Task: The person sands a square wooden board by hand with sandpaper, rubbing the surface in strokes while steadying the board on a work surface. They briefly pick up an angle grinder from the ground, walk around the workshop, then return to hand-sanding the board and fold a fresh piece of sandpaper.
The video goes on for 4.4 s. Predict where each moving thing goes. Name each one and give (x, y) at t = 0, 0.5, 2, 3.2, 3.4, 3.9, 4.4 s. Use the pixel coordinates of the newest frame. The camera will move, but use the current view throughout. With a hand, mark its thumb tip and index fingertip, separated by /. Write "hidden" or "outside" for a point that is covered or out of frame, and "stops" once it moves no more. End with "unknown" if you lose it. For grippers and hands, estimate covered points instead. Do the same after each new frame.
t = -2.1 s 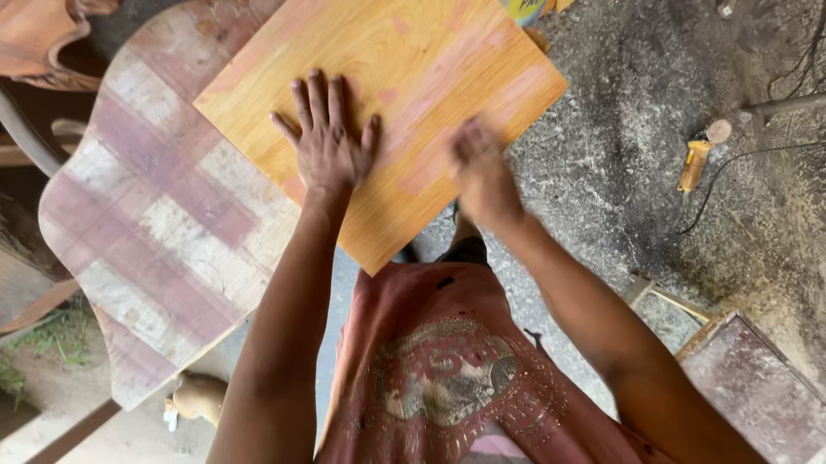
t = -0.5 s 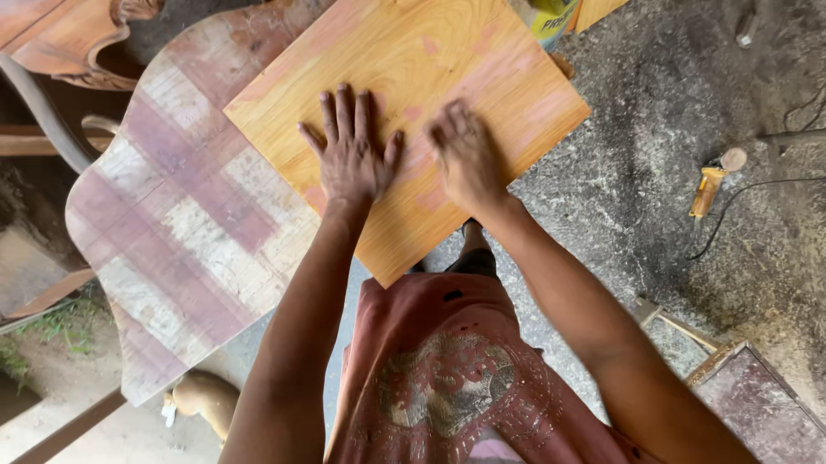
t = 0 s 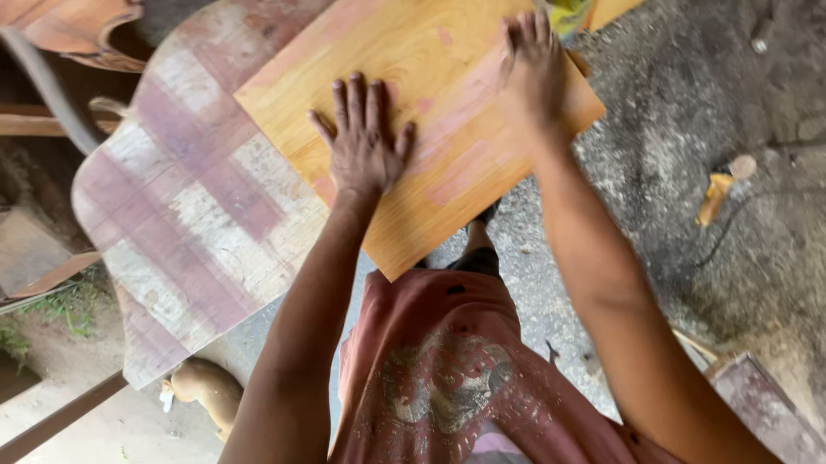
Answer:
square wooden board: (416, 101) (418, 100) (412, 92) (419, 93) (422, 81) (421, 74) (417, 74)
folded piece of sandpaper: (523, 39) (527, 29) (473, 14) (356, 35) outside outside outside
left hand: (409, 122)/(370, 80) (407, 122)/(370, 79) (387, 112)/(345, 73) (350, 111)/(307, 99) (339, 103)/(289, 103) (341, 93)/(289, 90) (338, 101)/(289, 98)
right hand: (487, 64)/(489, 31) (494, 55)/(486, 27) (443, 34)/(448, 18) (371, 20)/(350, 2) outside outside outside

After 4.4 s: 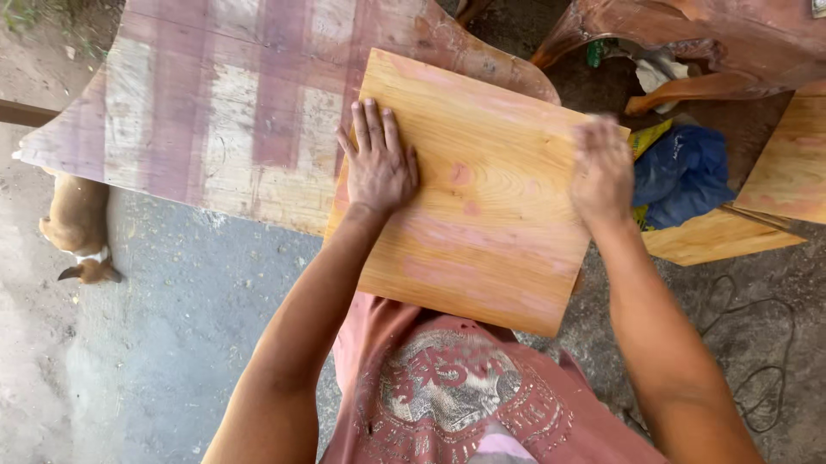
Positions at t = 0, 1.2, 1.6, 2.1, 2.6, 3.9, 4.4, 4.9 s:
square wooden board: (475, 191) (472, 197) (474, 199) (469, 200) (465, 195) (462, 204) (464, 209) (464, 202)
folded piece of sandpaper: (598, 138) (379, 61) (383, 59) (390, 69) (435, 105) (435, 107) (371, 68) (413, 85)
left hand: (410, 150)/(381, 111) (410, 146)/(376, 107) (406, 148)/(375, 111) (405, 145)/(373, 110) (402, 151)/(369, 115) (394, 157)/(363, 118) (402, 153)/(371, 115) (406, 156)/(375, 120)
right hand: (558, 139)/(555, 112) (397, 96)/(382, 80) (391, 91)/(378, 70) (389, 108)/(383, 80) (444, 129)/(423, 115) (448, 125)/(438, 105) (387, 107)/(373, 86) (415, 115)/(398, 96)

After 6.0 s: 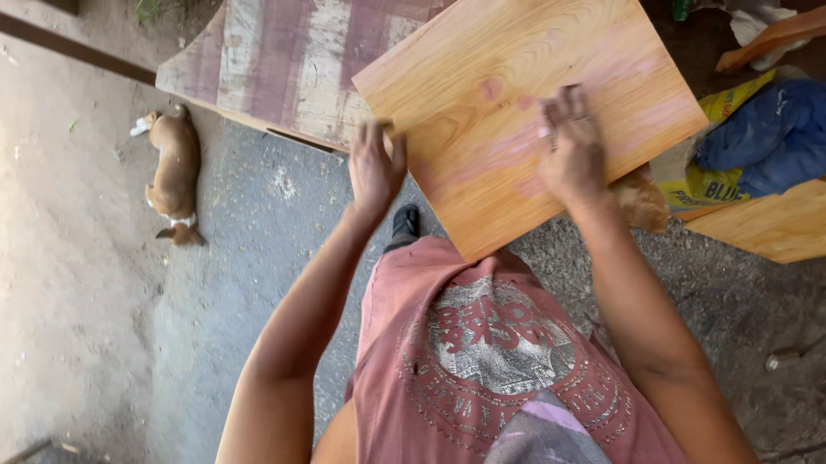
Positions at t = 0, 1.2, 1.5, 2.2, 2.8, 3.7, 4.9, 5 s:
square wooden board: (532, 103) (527, 99) (526, 108) (528, 103) (522, 99) (515, 90) (512, 111) (510, 111)
folded piece of sandpaper: (563, 112) (547, 41) (537, 77) (536, 85) (429, 179) (421, 159) (443, 137) (497, 76)
left hand: (397, 136)/(388, 127) (403, 70)/(387, 75) (403, 68)/(384, 77) (404, 68)/(382, 78) (397, 78)/(377, 88) (422, 167)/(439, 137) (447, 149)/(464, 122) (481, 111)/(494, 82)
right hand: (538, 127)/(539, 99) (493, 93)/(523, 30) (491, 109)/(497, 72) (503, 104)/(505, 76) (422, 181)/(426, 165) (511, 115)/(541, 93) (526, 124)/(550, 100) (526, 123)/(551, 100)

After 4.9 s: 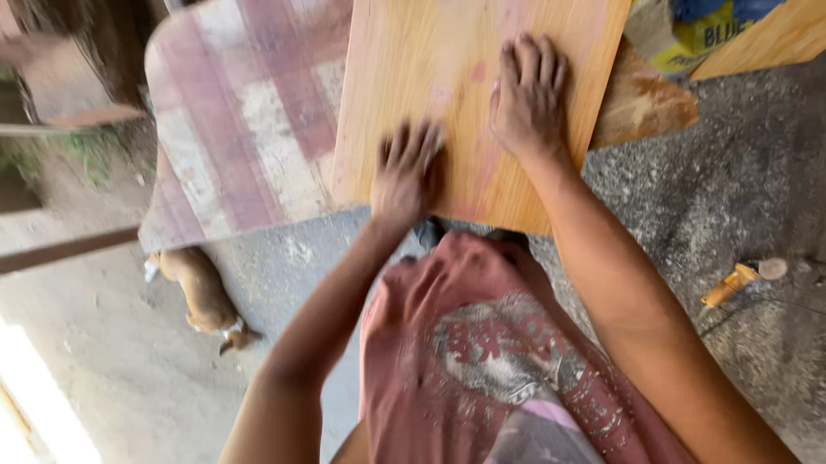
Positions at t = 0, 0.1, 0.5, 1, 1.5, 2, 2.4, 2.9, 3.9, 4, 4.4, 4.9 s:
square wooden board: (480, 80) (478, 81) (478, 79) (474, 62) (481, 69) (479, 79) (480, 70) (476, 76) (473, 91) (473, 91) (476, 52) (576, 32)
folded piece of sandpaper: (426, 142) (445, 56) (450, 42) (422, 130) (415, 129) (437, 26) outside (450, 52) (462, 217) (498, 212) (680, 187) (794, 135)
left hand: (437, 150)/(438, 116) (449, 97)/(446, 62) (452, 91)/(449, 56) (436, 134)/(439, 97) (432, 123)/(433, 90) (440, 78)/(443, 41) (445, 19)/outside (455, 3)/outside (448, 221)/(459, 212) (484, 231)/(488, 203) (536, 188)/(561, 153) (473, 243)/(455, 225)
right hand: (499, 84)/(511, 47) (499, 83)/(511, 47) (497, 86)/(509, 47) (493, 87)/(505, 51) (493, 84)/(508, 47) (497, 82)/(510, 48) (494, 84)/(507, 51) (491, 91)/(505, 53) (469, 224)/(460, 192) (497, 224)/(493, 207) (684, 205)/(686, 178) (742, 174)/(766, 123)

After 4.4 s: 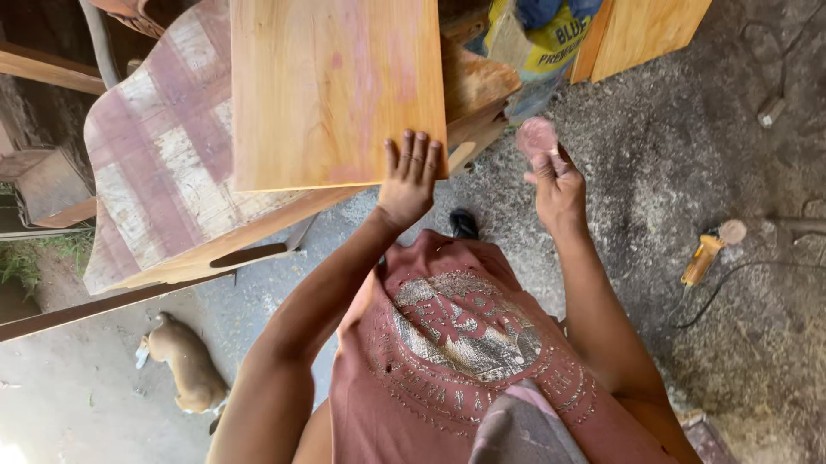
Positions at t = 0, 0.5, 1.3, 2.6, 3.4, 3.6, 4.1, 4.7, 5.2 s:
square wooden board: (338, 71) (316, 4) (340, 66) (322, 47) outside outside outside outside outside
folded piece of sandpaper: (537, 139) (438, 16) outside (433, 128) outside (265, 42) (232, 60) (154, 102) (206, 13)
left hand: (427, 172)/(432, 135) (281, 168)/(247, 146) (370, 196)/(368, 168) (285, 111)/(279, 110) (275, 117)/(252, 90) (284, 114)/(260, 94) (277, 87)/(254, 65) (272, 85)/(256, 64) (244, 75)/(224, 55)
right hand: (541, 152)/(543, 132) (433, 57)/(412, 11) (482, 0)/outside (434, 131)/(430, 109) (372, 20)/outside (293, 113)/(243, 70) (279, 91)/(239, 70) (209, 110)/(154, 91) (250, 20)/outside

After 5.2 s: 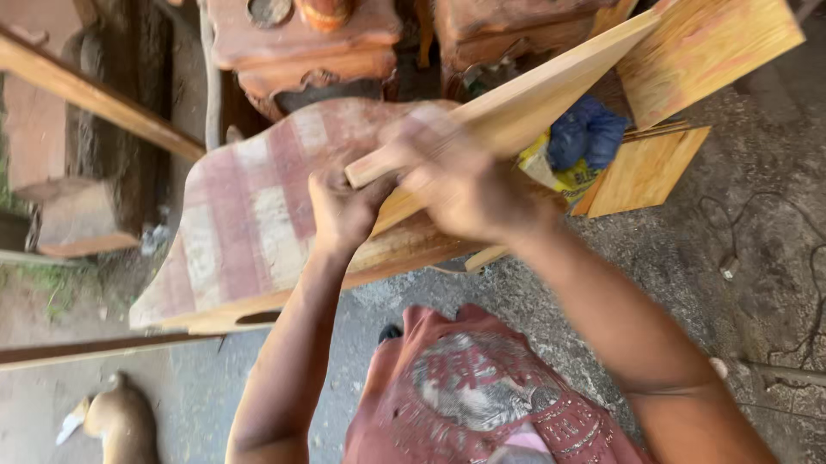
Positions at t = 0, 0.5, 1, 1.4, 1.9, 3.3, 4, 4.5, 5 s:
square wooden board: (506, 119) (482, 129) (469, 127) (467, 127) (496, 108) (428, 210) (429, 209) (440, 199) (438, 182)
folded piece of sandpaper: (421, 137) (610, 29) (588, 21) (495, 64) (337, 158) (459, 263) (364, 248) (475, 230) (436, 154)
left hand: (398, 172)/(387, 157) (396, 167)/(383, 147) (390, 170)/(377, 150) (386, 170)/(377, 154) (393, 167)/(378, 144) (352, 304)/(353, 293) (335, 305)/(362, 303) (384, 276)/(368, 269) (394, 209)/(350, 198)
right hand: (450, 147)/(438, 120) (559, 60)/(548, 50) (559, 43)/(551, 28) (477, 94)/(471, 85) (370, 180)/(344, 168) (452, 286)/(442, 259) (369, 274)/(353, 265) (457, 266)/(453, 245) (425, 188)/(420, 164)

